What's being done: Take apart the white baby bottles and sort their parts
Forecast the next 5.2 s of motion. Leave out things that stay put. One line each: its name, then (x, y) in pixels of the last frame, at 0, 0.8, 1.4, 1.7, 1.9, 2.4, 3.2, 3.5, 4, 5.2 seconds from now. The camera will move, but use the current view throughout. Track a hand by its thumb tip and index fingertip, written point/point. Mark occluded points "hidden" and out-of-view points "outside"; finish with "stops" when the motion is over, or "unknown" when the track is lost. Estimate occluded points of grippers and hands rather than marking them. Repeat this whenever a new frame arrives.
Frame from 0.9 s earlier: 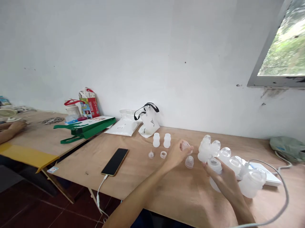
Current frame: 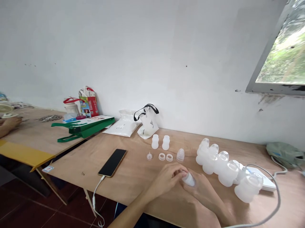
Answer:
white baby bottle body: (189, 180) (175, 180) (177, 178) (178, 178) (178, 178) (172, 181) (170, 181) (170, 182) (174, 176) (170, 143)
clear bottle nipple: (184, 174) (155, 160) (144, 151) (149, 151) (149, 154) stops
white screw ring: (186, 177) (172, 176) (174, 174) (174, 174) (174, 175) (168, 178) (165, 178) (166, 179) (159, 162) (163, 156)
left hand: (187, 173)/(190, 174) (157, 161)/(155, 163) (145, 151)/(144, 149) (151, 150)/(151, 149) (150, 154)/(151, 153) (167, 174)/(169, 165) (170, 182)/(165, 183) (170, 186)/(167, 181) (164, 165)/(162, 162) (172, 165)/(172, 161)
right hand: (184, 179)/(187, 184) (171, 181)/(177, 185) (172, 179)/(179, 183) (173, 179)/(180, 183) (173, 179)/(180, 183) (171, 184)/(171, 179) (169, 185)/(168, 168) (168, 184)/(168, 168) (171, 174)/(172, 166) (188, 144)/(188, 138)

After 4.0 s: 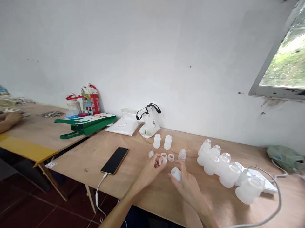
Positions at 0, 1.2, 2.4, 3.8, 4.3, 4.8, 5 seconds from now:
white baby bottle body: (176, 175) (174, 143) stops
white screw ring: (162, 161) (166, 156) stops
white baby bottle body: (210, 167) (210, 167) (199, 173) (173, 177) (178, 183) (196, 168) (201, 167)
clear bottle cap: (213, 156) (213, 156) (202, 161) (166, 168) (168, 167) (174, 139) (182, 145)
clear bottle nipple: hidden hidden hidden hidden hidden (192, 157) (199, 156)
white screw ring: hidden hidden hidden hidden hidden (193, 161) (200, 159)
left hand: (166, 164)/(164, 162) (174, 164)/(173, 161) (173, 173)/(174, 172) (169, 166)/(166, 173) (173, 166)/(170, 172) (178, 139)/(174, 143) (186, 146)/(183, 147)
right hand: (173, 173)/(174, 165) (190, 145)/(190, 138) (196, 164)/(198, 158) (168, 178)/(170, 181) (169, 180)/(168, 182) (189, 164)/(191, 164) (193, 161)/(197, 161)

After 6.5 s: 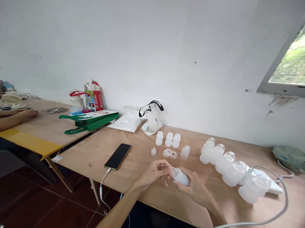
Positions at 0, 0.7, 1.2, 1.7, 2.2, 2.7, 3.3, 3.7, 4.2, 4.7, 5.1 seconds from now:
white baby bottle body: (182, 177) (185, 174) (185, 174) (178, 178) (177, 178) (181, 170) (187, 168) (190, 166) stops
clear bottle nipple: (173, 171) (151, 148) (154, 149) stops
white screw ring: (176, 173) (180, 169) (180, 170) (173, 174) (172, 173) (175, 162) (175, 152) stops
left hand: (173, 170)/(173, 172) (154, 146)/(153, 147) (156, 147)/(156, 146) (177, 175)/(180, 170) (178, 175)/(175, 172) (183, 160)/(177, 166) (180, 152)/(177, 152) (175, 153)/(173, 149) (155, 148)/(154, 147) stops
right hand: (174, 182)/(173, 180) (176, 176)/(183, 179) (177, 177)/(183, 180) (173, 179)/(175, 177) (173, 179)/(175, 179) (180, 170)/(180, 168) (183, 167)/(185, 169) (185, 165)/(190, 171) stops

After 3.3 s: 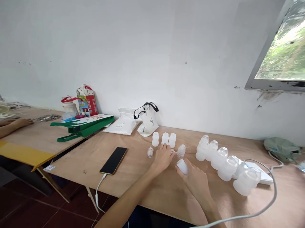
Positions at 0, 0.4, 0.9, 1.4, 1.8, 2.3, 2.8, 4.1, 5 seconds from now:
white baby bottle body: (172, 141) (172, 141) (172, 141) (172, 141) (172, 141) (172, 141) (172, 141) (172, 140) (163, 135)
white baby bottle body: (183, 167) (186, 165) (186, 165) (186, 165) (186, 165) (186, 165) (176, 167) (156, 142) (155, 140)
left hand: (176, 152)/(173, 152) (170, 153)/(169, 149) (151, 149)/(150, 148) (150, 148)/(151, 149) (151, 148)/(151, 149) (151, 150)/(150, 146) (180, 170)/(180, 158) (159, 140)/(158, 135) (158, 141)/(159, 133)
right hand: (179, 167)/(181, 168) (181, 164)/(186, 170) (180, 164)/(185, 169) (181, 164)/(186, 169) (180, 164)/(185, 169) (181, 164)/(184, 167) (175, 171)/(180, 152) (172, 144)/(168, 137) (161, 138)/(162, 134)

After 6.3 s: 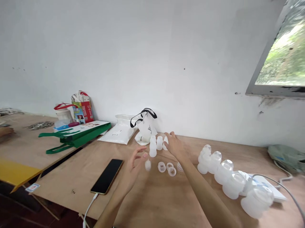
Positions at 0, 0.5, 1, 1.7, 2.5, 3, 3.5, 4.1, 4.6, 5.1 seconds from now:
white baby bottle body: (203, 167) (203, 167) (203, 171) (177, 212) (175, 202) (175, 197) (176, 199) (177, 196) (189, 187) (204, 184)
clear bottle cap: (206, 155) (206, 155) (202, 158) (165, 191) (163, 188) (163, 186) (163, 187) (162, 187) (171, 170) (184, 159)
clear bottle nipple: hidden hidden hidden hidden hidden hidden hidden hidden (181, 174) (198, 167)
white screw ring: hidden hidden hidden hidden hidden hidden hidden hidden (183, 178) (200, 173)
left hand: (146, 153)/(147, 149) (150, 176)/(153, 171) (159, 184)/(161, 178) (171, 205)/(171, 193) (171, 193)/(169, 191) (167, 189)/(166, 187) (167, 194)/(167, 186) (167, 189)/(167, 185) (175, 172)/(171, 168) (189, 164)/(187, 157)
right hand: (166, 142)/(165, 136) (205, 159)/(201, 152) (198, 164)/(199, 158) (163, 208)/(168, 199) unknown

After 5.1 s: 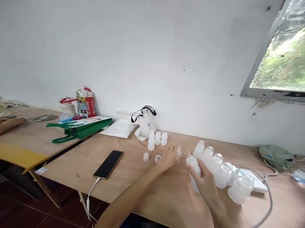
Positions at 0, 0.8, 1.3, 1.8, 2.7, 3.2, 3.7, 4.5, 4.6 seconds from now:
white baby bottle body: (194, 171) (167, 186) (169, 182) (175, 178) (178, 177) (168, 183) (169, 182) (170, 177) (170, 176)
clear bottle nipple: (189, 156) (160, 180) (157, 172) (143, 154) (146, 153) stops
white screw ring: (191, 161) (162, 183) (163, 178) (169, 172) (172, 171) (162, 180) (162, 178) (161, 166) (162, 167)
left hand: (183, 156)/(182, 150) (158, 179)/(161, 184) (157, 169)/(157, 173) (142, 154)/(141, 154) (148, 153)/(148, 150) (164, 174)/(164, 178) (166, 180)/(161, 183) (159, 171)/(157, 160) (160, 174)/(160, 169)
right hand: (187, 164)/(187, 163) (164, 187)/(164, 186) (161, 185)/(161, 182) (167, 178)/(168, 176) (169, 176)/(171, 177) (163, 185)/(164, 172) (164, 183)/(164, 169) (164, 174)/(167, 165) (164, 174)/(168, 162)

